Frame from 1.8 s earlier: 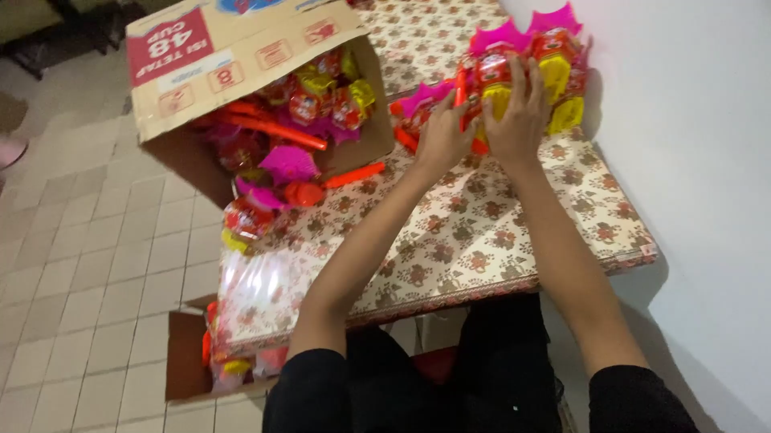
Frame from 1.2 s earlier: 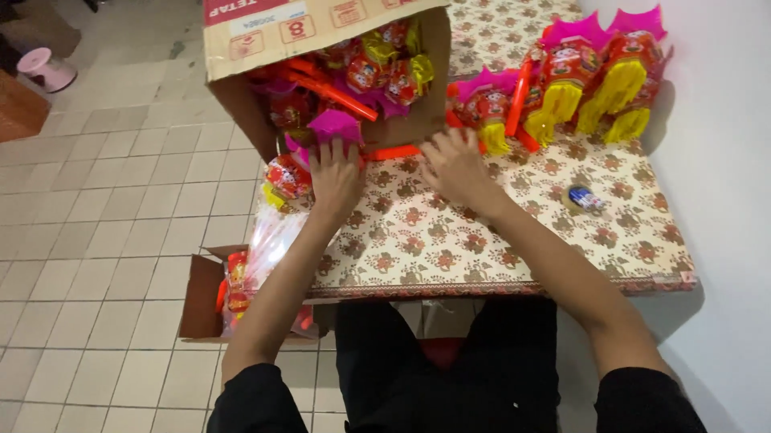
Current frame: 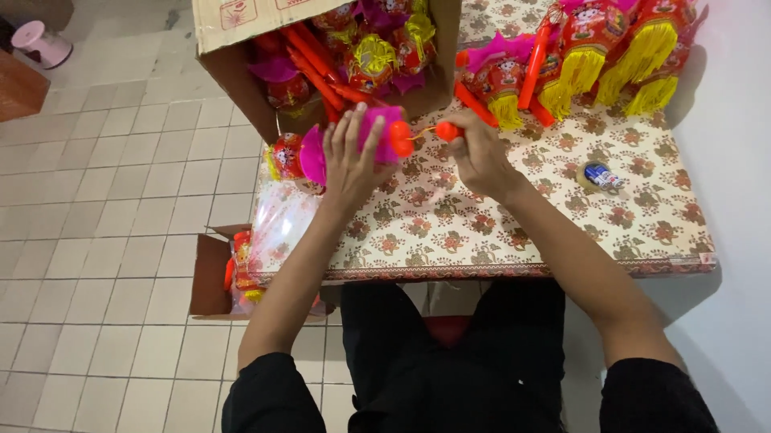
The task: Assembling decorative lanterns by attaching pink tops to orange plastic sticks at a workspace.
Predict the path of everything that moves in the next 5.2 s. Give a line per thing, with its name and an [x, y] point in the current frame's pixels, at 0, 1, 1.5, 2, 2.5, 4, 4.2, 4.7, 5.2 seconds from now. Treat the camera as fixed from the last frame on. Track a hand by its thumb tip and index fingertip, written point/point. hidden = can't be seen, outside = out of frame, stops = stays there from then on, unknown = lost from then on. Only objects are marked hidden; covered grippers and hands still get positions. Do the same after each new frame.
red lantern with pink top and yellow tassel: [371, 135] [423, 193] [421, 190] [412, 162] [376, 147] stops
orange plastic handle stick: [448, 131] [471, 134] [488, 142] [504, 132] [483, 160] stops
left hand: [399, 158]/[383, 118] [409, 159]/[413, 112] [464, 146]/[469, 129] [432, 184]/[441, 138] [468, 180]/[474, 132] [461, 164]/[459, 153] [457, 166]/[457, 154] [454, 164]/[456, 153] [453, 158]/[450, 156]
right hand: [452, 146]/[437, 126] [467, 139]/[459, 125] [479, 147]/[476, 131] [500, 139]/[504, 126] [483, 152]/[481, 154] [470, 166]/[472, 154] stops

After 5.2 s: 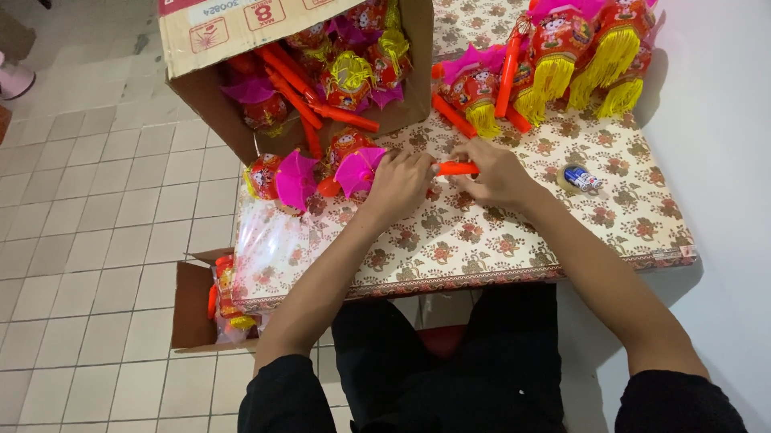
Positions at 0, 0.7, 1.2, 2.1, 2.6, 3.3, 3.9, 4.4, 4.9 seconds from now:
orange plastic handle stick: [459, 168] [469, 154] [451, 167] [425, 164] [445, 171] [452, 185] [450, 182] [437, 168] [462, 141]
blue and white battery: [583, 176] [583, 176] [583, 176] [577, 183] [591, 179] [479, 190] hidden hidden hidden
blue and white battery: [579, 182] [579, 182] [579, 182] [578, 190] [595, 187] [476, 210] [494, 180] [448, 159] hidden
left hand: [433, 169]/[430, 167] [431, 169]/[428, 162] [453, 187]/[452, 152] [419, 157]/[438, 146] [453, 173]/[464, 160] [458, 193]/[471, 173] [461, 191]/[471, 169] [450, 181]/[448, 157] [422, 147]/[433, 138]
right hand: [451, 180]/[451, 159] [454, 161]/[458, 138] [450, 177]/[455, 153] [566, 187]/[575, 172] [579, 178]/[592, 173] [466, 190]/[474, 180] [500, 168]/[510, 174] [449, 180]/[444, 134] [450, 164]/[451, 152]

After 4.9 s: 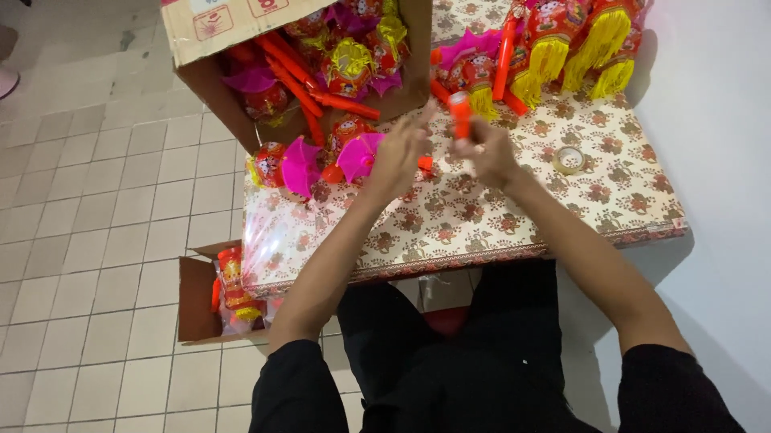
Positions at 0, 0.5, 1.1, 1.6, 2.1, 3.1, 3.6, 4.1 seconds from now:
orange plastic handle stick: [461, 120] [457, 146] [459, 152] [455, 153] [456, 141] [453, 129] stops
left hand: [425, 125]/[434, 117] [437, 162]/[438, 141] [434, 159]/[437, 144] [440, 160]/[442, 146] [438, 154]/[439, 141] [432, 145]/[430, 129] stops
right hand: [451, 143]/[451, 132] [461, 144]/[474, 167] [453, 154]/[459, 150] [458, 139]/[459, 145] [477, 115]/[476, 123] [478, 114]/[475, 122] [468, 124]/[468, 126] [458, 131]/[459, 124]

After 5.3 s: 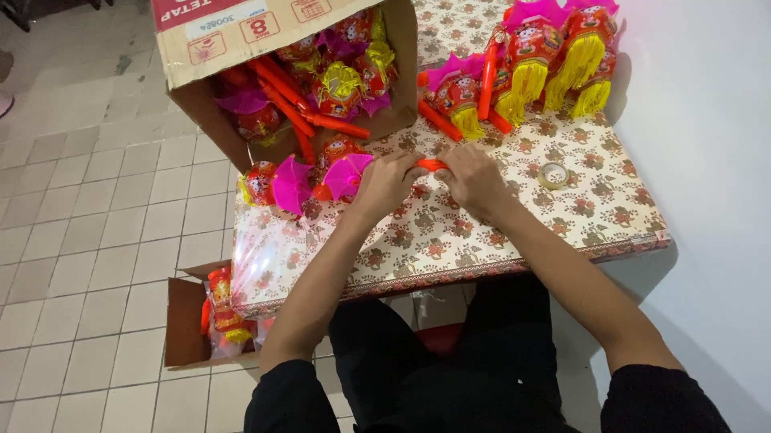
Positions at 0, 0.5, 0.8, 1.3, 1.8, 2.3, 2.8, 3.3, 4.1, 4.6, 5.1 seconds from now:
red lantern with pink top and yellow tassel: [345, 166] [345, 166] [372, 161] [383, 158] [410, 157] [408, 161] [411, 163] [387, 139] [379, 145] [348, 163] [348, 163]
orange plastic handle stick: [436, 166] [451, 184] [454, 141] [464, 140] [466, 136] [467, 139] [467, 142] [458, 135] [457, 148] [447, 165] [444, 165]
left hand: [425, 170]/[425, 158] [435, 185]/[435, 181] [398, 142]/[394, 135] [389, 187]/[377, 121] [398, 149]/[400, 139] [396, 146]/[384, 141] [400, 154]/[392, 143] [402, 163]/[385, 127] [375, 138]/[381, 126] [430, 163]/[436, 151] [434, 170]/[423, 159]
right hand: [433, 173]/[439, 161] [439, 172]/[452, 198] [461, 134]/[452, 154] [471, 130]/[459, 132] [468, 136]/[465, 130] [472, 133]/[464, 132] [470, 133]/[462, 133] [460, 141]/[456, 136] [453, 156]/[451, 150] [446, 163]/[439, 164] [437, 171]/[439, 156]

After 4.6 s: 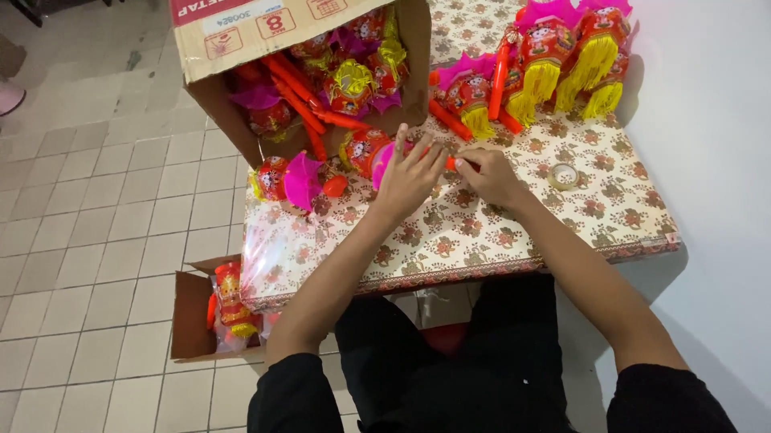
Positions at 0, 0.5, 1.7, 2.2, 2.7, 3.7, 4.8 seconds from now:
left hand: [440, 163]/[447, 151] [443, 170]/[433, 159] [438, 169]/[433, 153] [437, 169]/[432, 157] [441, 173]/[434, 160] [449, 175]/[440, 161] [431, 151]/[422, 155]

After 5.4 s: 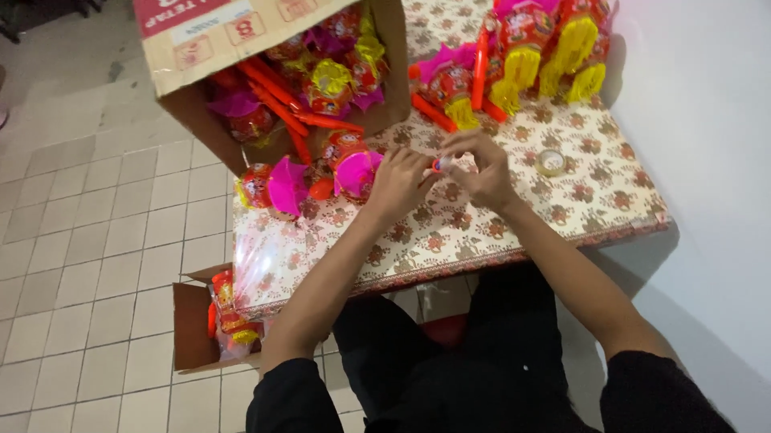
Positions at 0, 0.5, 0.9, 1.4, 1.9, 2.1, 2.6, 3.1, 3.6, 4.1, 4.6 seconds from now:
orange plastic handle stick: [428, 168] [436, 176] [449, 175] [448, 175] [427, 154] [425, 158] [436, 169] [448, 170] [453, 150] [452, 160] [442, 162]
blue and white battery: hidden hidden hidden [477, 193] [572, 162] [560, 166] [554, 161] stops
blue and white battery: [443, 162] [554, 162] [547, 161] stops
left hand: [438, 179]/[434, 167] [442, 181]/[447, 160] [447, 181]/[459, 165] [452, 180]/[474, 177] [437, 164]/[427, 142] [441, 166]/[425, 141] [447, 178]/[440, 151] [442, 184]/[434, 172] [408, 207]/[422, 197] [429, 175]/[432, 160] [422, 170]/[425, 157]
right hand: [439, 166]/[441, 153] [543, 157]/[552, 149] [515, 175]/[526, 164] [484, 192]/[472, 196] [576, 168]/[578, 162] [564, 172]/[569, 167] [550, 169]/[564, 154] [449, 180]/[449, 182] [453, 158]/[451, 154] [450, 164]/[460, 161] [446, 165]/[453, 176]

